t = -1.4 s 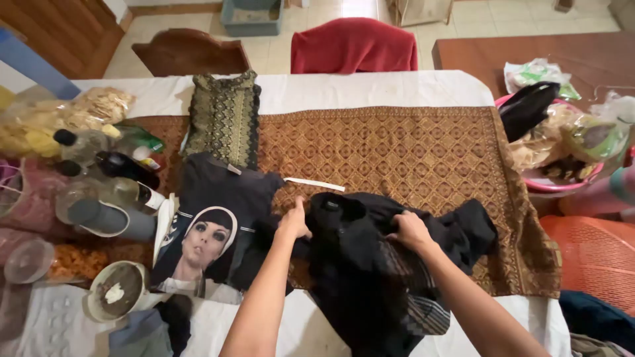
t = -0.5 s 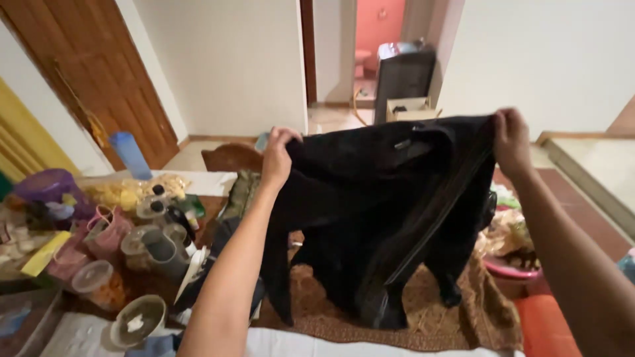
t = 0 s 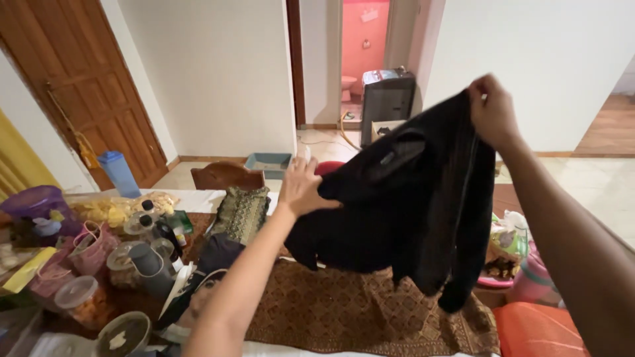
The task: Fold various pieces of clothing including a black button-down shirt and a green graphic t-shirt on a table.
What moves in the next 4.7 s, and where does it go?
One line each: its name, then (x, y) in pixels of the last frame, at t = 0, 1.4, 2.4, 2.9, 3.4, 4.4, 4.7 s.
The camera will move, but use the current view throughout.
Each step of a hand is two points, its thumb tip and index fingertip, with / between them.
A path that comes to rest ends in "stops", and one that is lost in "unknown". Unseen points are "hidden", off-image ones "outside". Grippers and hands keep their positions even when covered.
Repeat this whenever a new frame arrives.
black button-down shirt: (402, 203) (373, 196) (381, 197) (378, 186) (418, 203) (391, 266) (346, 296)
left hand: (340, 209)/(317, 183) (301, 126)/(304, 117) (300, 140)/(306, 125) (296, 105)/(298, 100) (344, 99)/(348, 93) (333, 201)/(337, 202) (264, 246)/(265, 248)
right hand: (473, 88)/(473, 88) (444, 111)/(452, 116) (463, 121)/(472, 125) (471, 103)/(482, 107) (516, 114)/(532, 118) (351, 293)/(359, 301) (245, 328)/(254, 332)

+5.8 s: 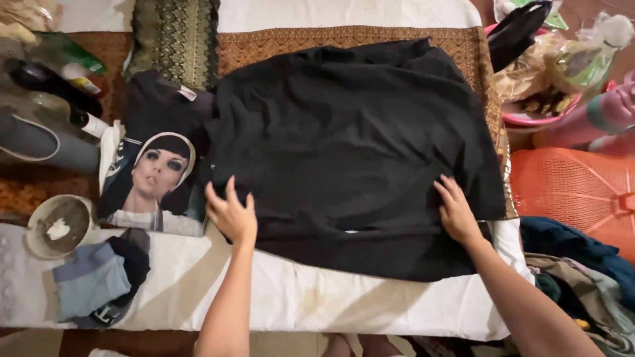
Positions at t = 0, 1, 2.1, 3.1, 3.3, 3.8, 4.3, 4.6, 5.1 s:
black button-down shirt: (357, 154) (362, 168) (357, 168) (343, 142) (355, 140) (354, 127) (350, 135) (344, 147) (360, 177)
left hand: (249, 195)/(230, 178) (205, 184)/(194, 172) (293, 262)/(290, 261) (285, 64)/(274, 52) (283, 57)/(280, 56) (258, 51)/(233, 54) (233, 67)/(227, 71) (212, 84)/(214, 84) (248, 139)/(229, 146)
right hand: (442, 206)/(436, 182) (472, 217)/(462, 202) (474, 198)/(470, 192) (395, 64)/(386, 56) (405, 70)/(406, 62) (426, 54)/(430, 50) (429, 56)/(434, 52) (451, 73)/(444, 66) (446, 126)/(454, 124)

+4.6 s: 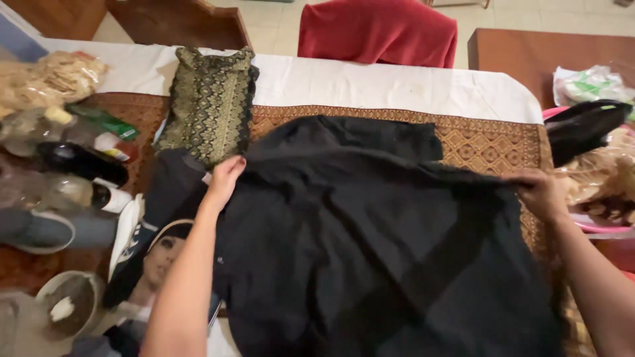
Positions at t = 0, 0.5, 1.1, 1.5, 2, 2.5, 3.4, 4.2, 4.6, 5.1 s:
black button-down shirt: (377, 253) (391, 302) (374, 274) (384, 292) (384, 297) (391, 284) (372, 286) (385, 291) (385, 289) (384, 273)
left hand: (242, 162)/(244, 160) (271, 233)/(249, 236) (306, 221)/(291, 199) (310, 261)/(327, 250) (308, 265)/(307, 260) (279, 216)/(269, 215) (283, 259)/(280, 238) (284, 223)/(283, 225) (285, 220)/(284, 220) (371, 270)/(373, 228)
right hand: (515, 184)/(506, 175) (503, 246)/(513, 244) (346, 151)/(348, 157) (380, 267)/(376, 270) (378, 231)/(368, 215) (465, 212)/(468, 187) (529, 211)/(517, 201) (515, 245)/(510, 246) (514, 238)/(517, 230) (384, 254)/(381, 227)

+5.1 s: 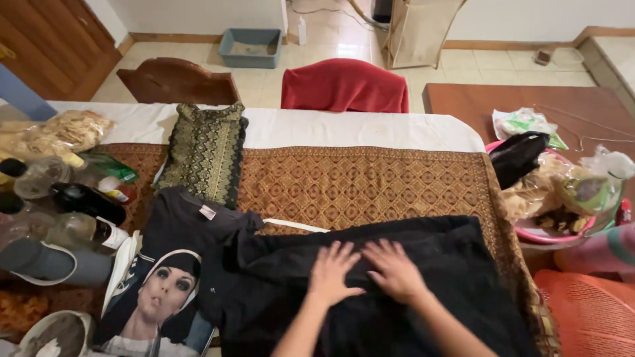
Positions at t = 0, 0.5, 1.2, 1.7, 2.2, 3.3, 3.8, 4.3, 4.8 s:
black button-down shirt: (372, 288) (364, 304) (377, 339) (358, 304) (348, 262) (376, 290) (369, 274) (368, 284) (364, 265)
left hand: (362, 291)/(359, 251) (293, 304)/(284, 265) outside (244, 342)/(250, 333) (255, 270)/(253, 265) outside (282, 312)/(264, 288) (292, 318)/(278, 295) (287, 292)/(280, 243)
right hand: (371, 275)/(366, 250) (453, 278)/(454, 252) outside/(495, 351) (505, 319)/(490, 309) (467, 247)/(464, 217) (490, 317)/(489, 303) (450, 291)/(451, 262) outside (426, 192)/(429, 177)

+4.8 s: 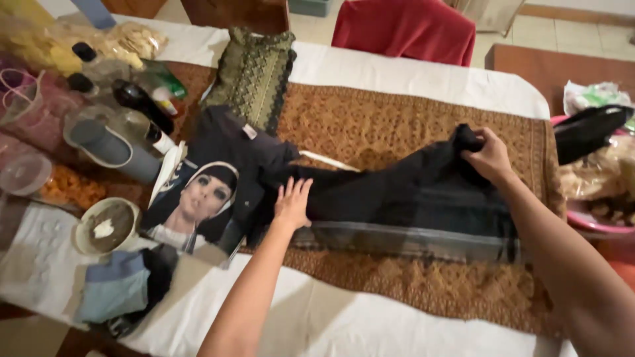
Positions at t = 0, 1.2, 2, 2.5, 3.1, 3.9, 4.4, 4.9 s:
black button-down shirt: (387, 208) (393, 202) (393, 212) (395, 210) (391, 213) (371, 217) (383, 215) (434, 186)
left hand: (308, 221)/(310, 174) (312, 194)/(310, 184) (278, 208)/(281, 199) (339, 218)/(344, 213) (320, 217)/(306, 192) (279, 228)/(279, 235) (284, 224)/(294, 211) (461, 215)/(451, 182)
right hand: (464, 151)/(471, 136) (492, 143)/(490, 139) (486, 157)/(487, 153) (474, 222)/(472, 213) (462, 218)/(469, 197) (293, 244)/(285, 207) (302, 216)/(291, 200) (460, 216)/(454, 183)

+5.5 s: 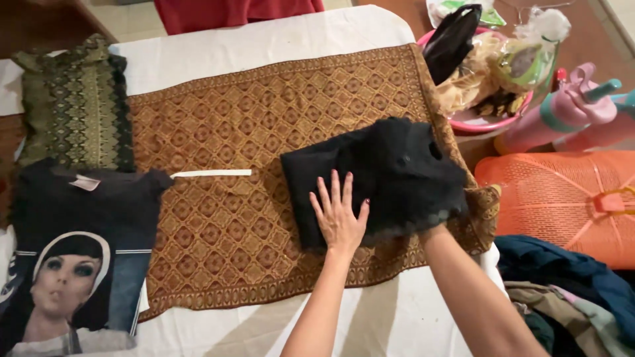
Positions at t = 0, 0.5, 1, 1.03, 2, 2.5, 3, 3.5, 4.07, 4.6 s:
black button-down shirt: (377, 183) (381, 175) (383, 185) (383, 185) (342, 239) (308, 145) (312, 193) (306, 191) (295, 197) (308, 202)
left hand: (367, 201)/(350, 171) (366, 196)/(341, 168) (346, 197)/(340, 174) (346, 196)/(339, 173) (299, 246)/(306, 234) (287, 214)/(238, 163) (265, 161)/(249, 154) (255, 149)/(246, 143) (291, 183)/(284, 159) (285, 209)/(253, 204)
right hand: (440, 173)/(429, 151) (457, 146)/(438, 136) (360, 185)/(357, 158) (361, 187)/(359, 160) (371, 240)/(358, 241) (359, 159)/(355, 161) (343, 134)/(349, 133) (331, 125)/(330, 127) (294, 173)/(294, 150) (333, 195)/(352, 194)

